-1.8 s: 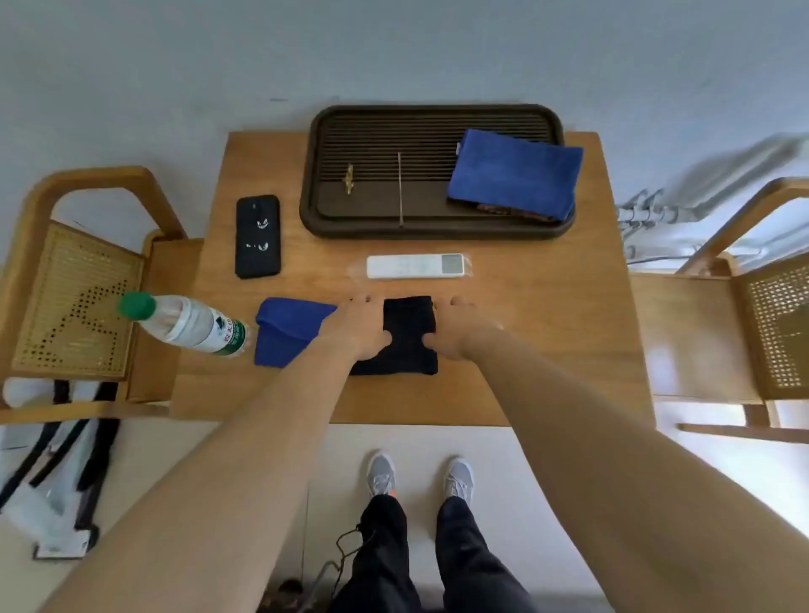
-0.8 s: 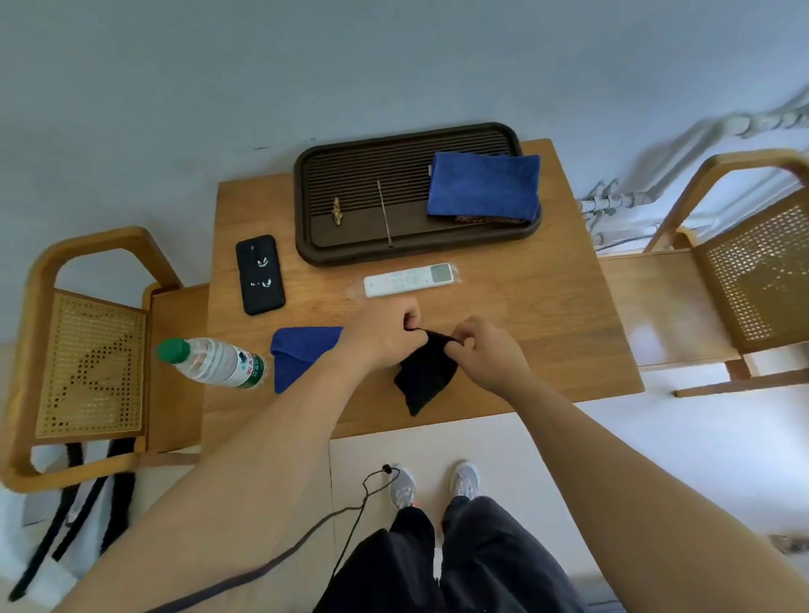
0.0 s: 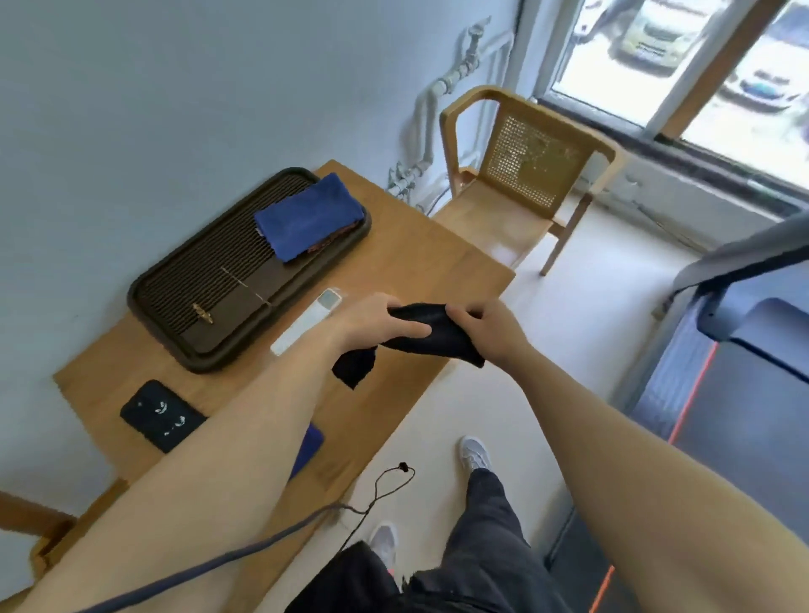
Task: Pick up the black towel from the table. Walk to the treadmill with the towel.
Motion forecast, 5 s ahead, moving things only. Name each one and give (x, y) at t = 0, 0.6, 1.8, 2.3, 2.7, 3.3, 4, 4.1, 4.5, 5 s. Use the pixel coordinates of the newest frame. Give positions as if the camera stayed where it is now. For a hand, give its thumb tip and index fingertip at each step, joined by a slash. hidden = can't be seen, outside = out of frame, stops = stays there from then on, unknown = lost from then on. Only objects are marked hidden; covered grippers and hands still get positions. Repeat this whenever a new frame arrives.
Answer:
black towel: (420, 336) outside outside hidden hidden outside hidden hidden outside outside
left hand: (431, 324)/(411, 332) outside outside unknown
right hand: (449, 304)/(468, 338) outside unknown

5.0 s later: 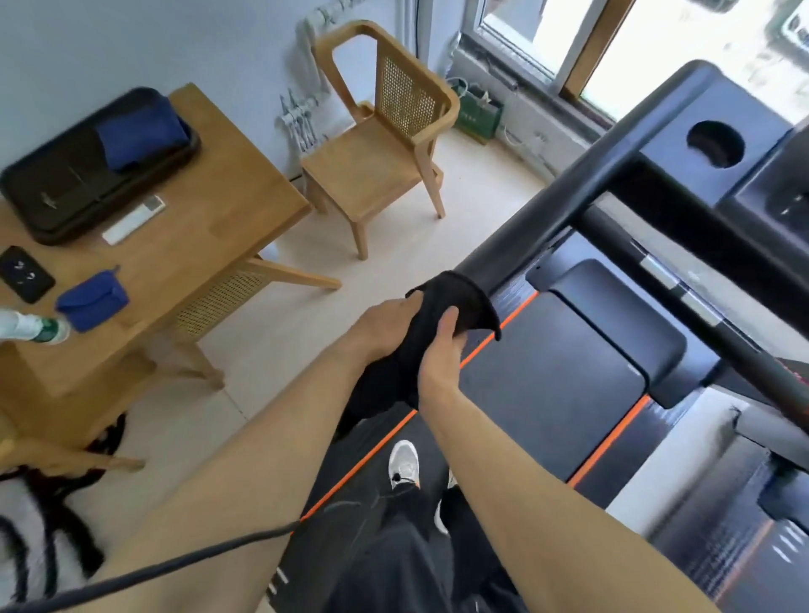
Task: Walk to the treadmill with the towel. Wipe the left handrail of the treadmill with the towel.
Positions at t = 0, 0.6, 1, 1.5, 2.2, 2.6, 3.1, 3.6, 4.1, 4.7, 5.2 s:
black towel: (417, 341) (427, 318) (463, 285) (359, 374) (350, 393) (351, 379) (350, 387) (355, 401) (400, 373) (435, 327) (493, 264)
left hand: (418, 297)/(415, 310) (439, 280)/(442, 300) (471, 259)/(466, 270) (340, 364)/(349, 391) (328, 370)/(345, 388) (309, 393)/(327, 401) (311, 388)/(335, 389) (307, 389)/(335, 402) (410, 318)/(413, 319) (442, 284)/(442, 309) (499, 228)/(501, 252)
right hand: (453, 304)/(455, 324) (486, 288)/(483, 294) (523, 253)/(523, 259) (394, 342)/(430, 346) (378, 376)/(397, 376) (309, 401)/(315, 386) (341, 415)/(314, 403) (318, 427)/(310, 395) (390, 378)/(426, 358) (438, 330)/(466, 324) (511, 260)/(528, 264)

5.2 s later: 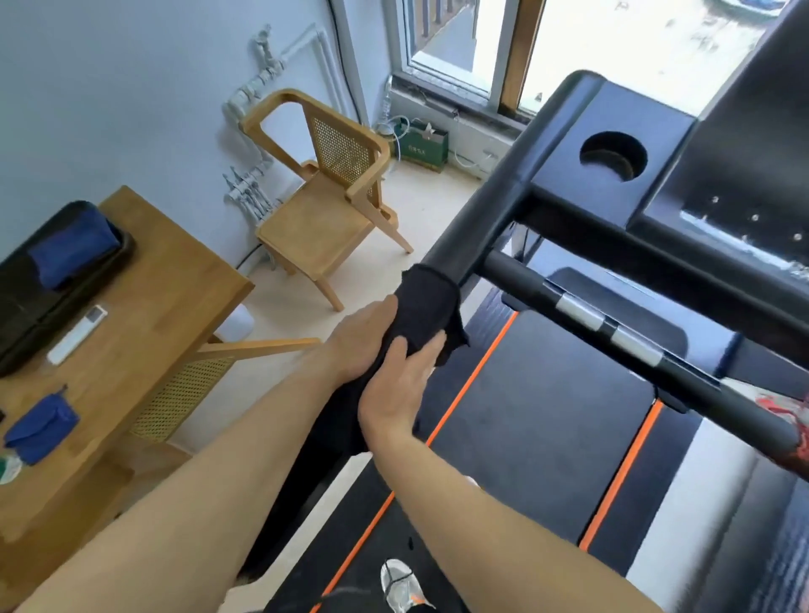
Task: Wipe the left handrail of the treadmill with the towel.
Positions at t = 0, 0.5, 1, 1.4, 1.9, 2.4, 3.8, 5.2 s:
black towel: (394, 339) (432, 294) (480, 224) (503, 193) (563, 150) (591, 140) (568, 183) (573, 188)
left hand: (391, 299)/(405, 320) (434, 245)/(447, 263) (475, 189)/(493, 214) (498, 163)/(517, 172) (546, 124)/(552, 132) (621, 74)/(600, 99) (561, 173)/(584, 146) (585, 157)/(545, 107)
right hand: (404, 336)/(439, 326) (420, 303)/(467, 278) (472, 210)/(505, 166) (499, 169)/(517, 133) (562, 114)/(602, 84) (626, 103)/(636, 128) (568, 204)/(615, 180) (632, 147)/(632, 130)

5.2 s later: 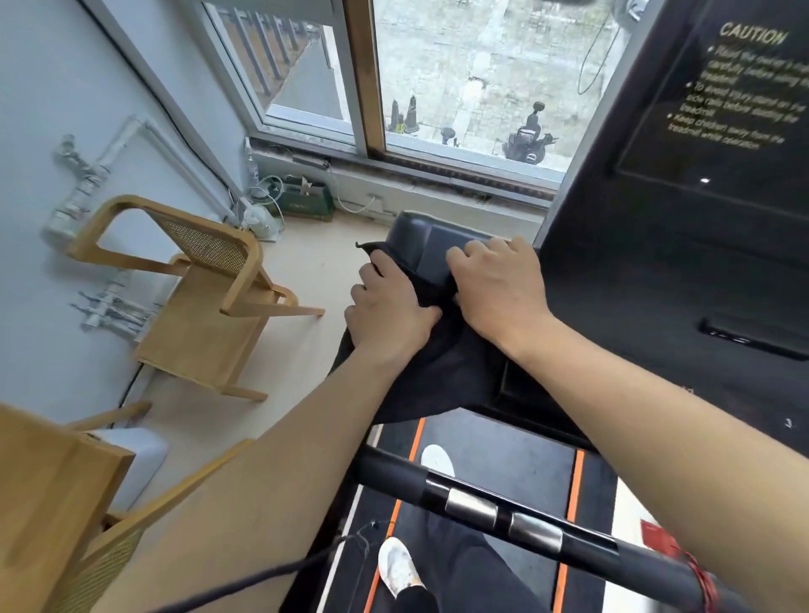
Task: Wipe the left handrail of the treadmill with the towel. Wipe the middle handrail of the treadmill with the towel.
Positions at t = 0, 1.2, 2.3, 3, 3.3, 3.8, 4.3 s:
black towel: (432, 348) (425, 367) (432, 348) (389, 463) (425, 538) (424, 512) (430, 503)
left hand: (435, 309)/(380, 262) (438, 326)/(375, 260) (454, 330)/(434, 274) (391, 474)/(363, 386) (371, 531)/(349, 464) (430, 499)/(397, 463) (409, 481)/(409, 469)
right hand: (476, 294)/(471, 281) (470, 358)/(490, 365) (455, 367)/(500, 323) (445, 480)/(471, 461) (516, 565)/(535, 585) (515, 473)/(531, 450) (429, 512)/(441, 489)

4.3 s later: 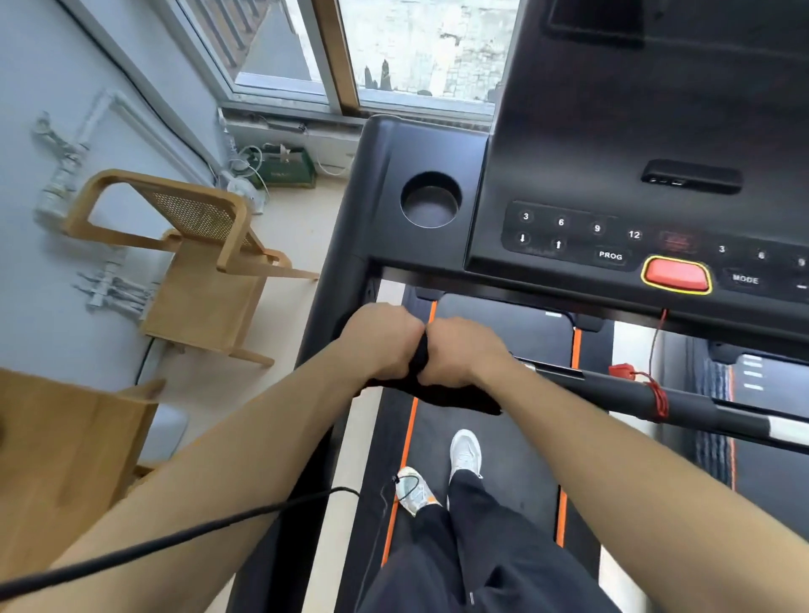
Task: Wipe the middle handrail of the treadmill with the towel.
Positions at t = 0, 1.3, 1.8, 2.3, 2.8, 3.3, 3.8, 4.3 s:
black towel: (422, 369) (459, 379) (526, 394) (559, 401) (558, 394) (558, 380) (548, 382) (670, 469)
left hand: (403, 353)/(402, 345) (450, 383)/(444, 361) (520, 399)/(511, 374) (551, 412)/(546, 391) (551, 396)/(542, 378) (564, 409)/(549, 371) (507, 370)/(523, 344) (663, 440)/(655, 435)
right hand: (422, 374)/(431, 357) (469, 387)/(479, 370) (532, 405)/(545, 392) (568, 412)/(564, 398) (564, 406)/(570, 391) (572, 401)/(575, 376) (588, 399)/(585, 354) (716, 449)/(731, 448)

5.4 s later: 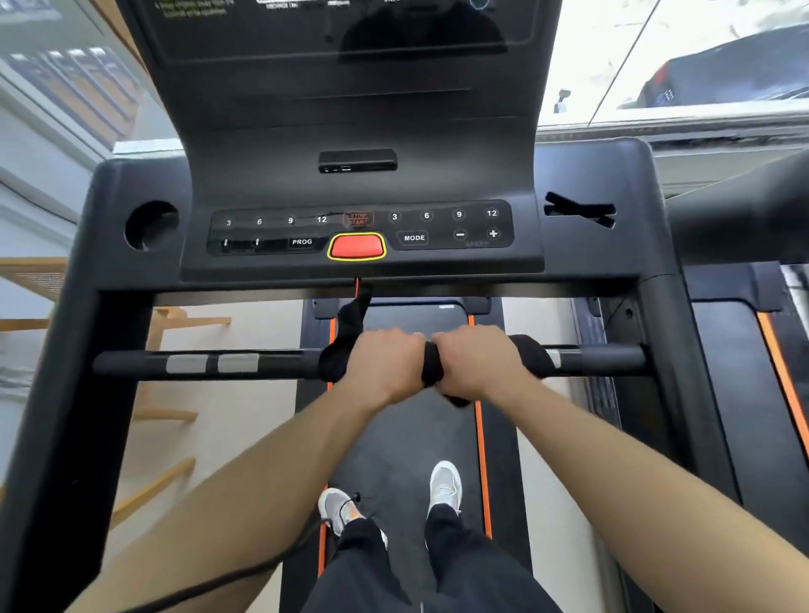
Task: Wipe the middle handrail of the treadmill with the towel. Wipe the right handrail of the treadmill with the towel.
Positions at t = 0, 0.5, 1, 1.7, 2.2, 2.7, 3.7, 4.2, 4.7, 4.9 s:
black towel: (432, 361) (431, 380) (442, 382) (482, 361) (534, 356) (550, 362) (541, 352) (632, 233) (580, 196) (587, 202)
left hand: (416, 365)/(412, 356) (420, 384)/(414, 372) (436, 390)/(430, 370) (466, 366)/(463, 353) (524, 360)/(525, 344) (542, 366)/(537, 353) (537, 348)/(543, 335) (602, 171)/(614, 137) (627, 144)/(603, 143) (616, 144)/(593, 151)
right hand: (446, 375)/(448, 361) (435, 384)/(443, 370) (448, 388)/(459, 368) (497, 373)/(502, 358) (566, 371)/(564, 361) (568, 367)/(570, 356) (557, 350)/(557, 285) (704, 204)/(724, 181) (637, 142)/(631, 150) (631, 139)/(612, 146)

